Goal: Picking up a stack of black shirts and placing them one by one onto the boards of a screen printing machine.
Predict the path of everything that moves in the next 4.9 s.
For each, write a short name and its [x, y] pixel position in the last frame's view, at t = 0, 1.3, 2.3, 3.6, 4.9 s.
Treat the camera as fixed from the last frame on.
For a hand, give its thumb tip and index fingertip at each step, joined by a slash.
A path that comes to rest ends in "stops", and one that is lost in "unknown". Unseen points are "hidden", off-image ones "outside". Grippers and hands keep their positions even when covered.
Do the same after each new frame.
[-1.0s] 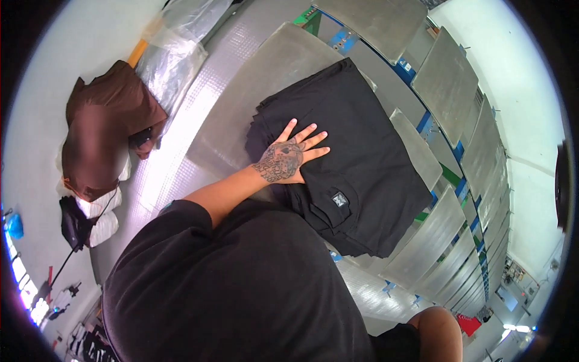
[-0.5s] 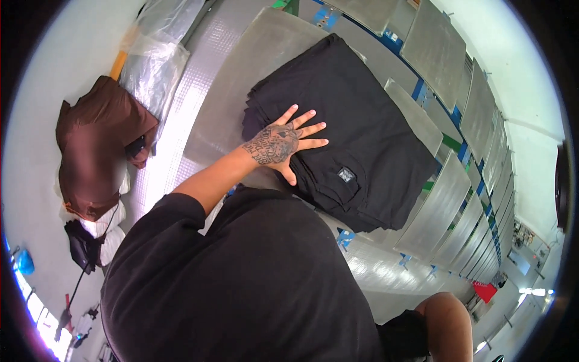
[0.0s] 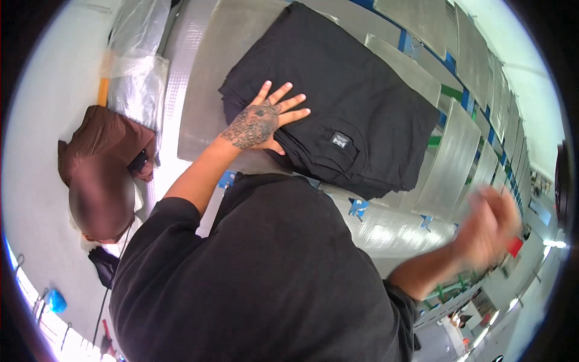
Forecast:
bundle of black shirts: [337, 101] [335, 99] [358, 76] hidden [345, 76]
left hand: [279, 150]/[307, 110] [278, 119]/[311, 72] [260, 47]/[266, 28] unknown
right hand: [481, 217]/[497, 199] [385, 130]/[392, 139] [431, 144]/[438, 141] unknown

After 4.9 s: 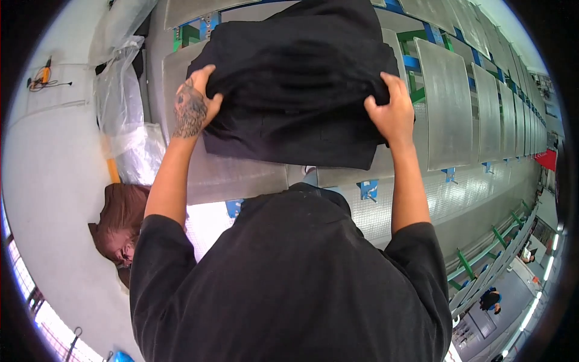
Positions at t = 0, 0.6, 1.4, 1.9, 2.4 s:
bundle of black shirts: [299, 72] [301, 68] [319, 70] [272, 75] [289, 261]
left hand: [221, 96]/[215, 68] [263, 124]/[258, 83] [242, 100]/[233, 89] [224, 138]/[220, 131] [123, 85]/[130, 77]
right hand: [374, 96]/[382, 76] [360, 78]/[364, 61] [335, 97]/[352, 88] [330, 73]/[353, 60] unknown

